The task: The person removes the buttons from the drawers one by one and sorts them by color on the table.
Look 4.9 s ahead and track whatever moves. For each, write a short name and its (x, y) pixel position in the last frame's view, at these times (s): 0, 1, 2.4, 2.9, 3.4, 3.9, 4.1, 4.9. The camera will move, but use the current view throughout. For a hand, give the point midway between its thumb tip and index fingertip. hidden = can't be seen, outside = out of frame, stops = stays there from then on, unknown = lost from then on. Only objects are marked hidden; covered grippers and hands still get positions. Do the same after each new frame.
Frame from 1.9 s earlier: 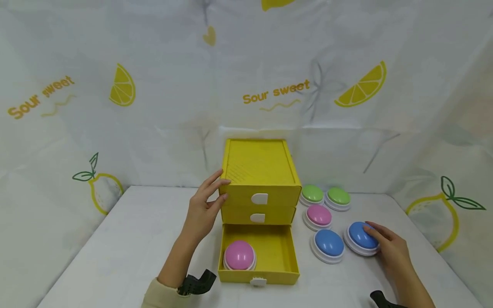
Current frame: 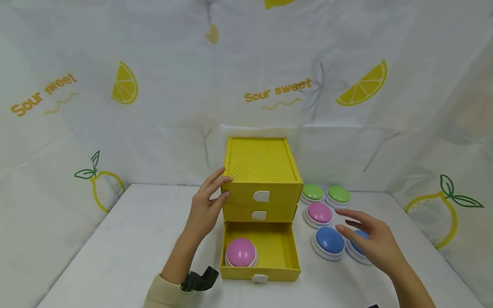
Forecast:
pink button with white base: (241, 254) (241, 254) (241, 255) (242, 254) (245, 251) (265, 242) (277, 242) (341, 207)
right hand: (342, 220) (266, 225) (243, 249) (244, 247) (248, 243) (268, 232) (282, 231) (353, 198)

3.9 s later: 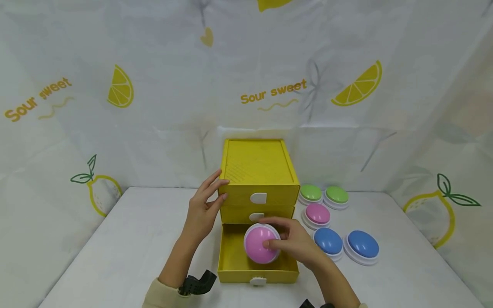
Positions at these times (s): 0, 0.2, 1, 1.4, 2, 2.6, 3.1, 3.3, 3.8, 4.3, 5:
pink button with white base: (262, 244) (274, 244) (338, 208) (348, 208) (348, 213) (348, 214) (346, 216) stops
right hand: (266, 234) (279, 233) (350, 199) (361, 199) (361, 206) (363, 207) (362, 212) (363, 214) (364, 216) (348, 204) (301, 245)

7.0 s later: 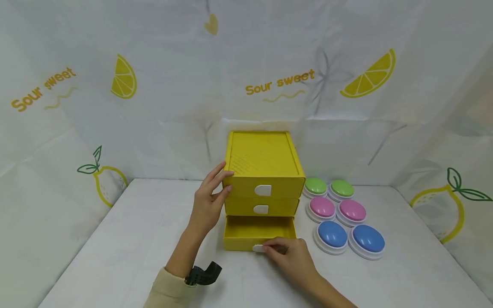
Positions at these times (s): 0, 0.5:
right hand: (268, 250) (269, 236)

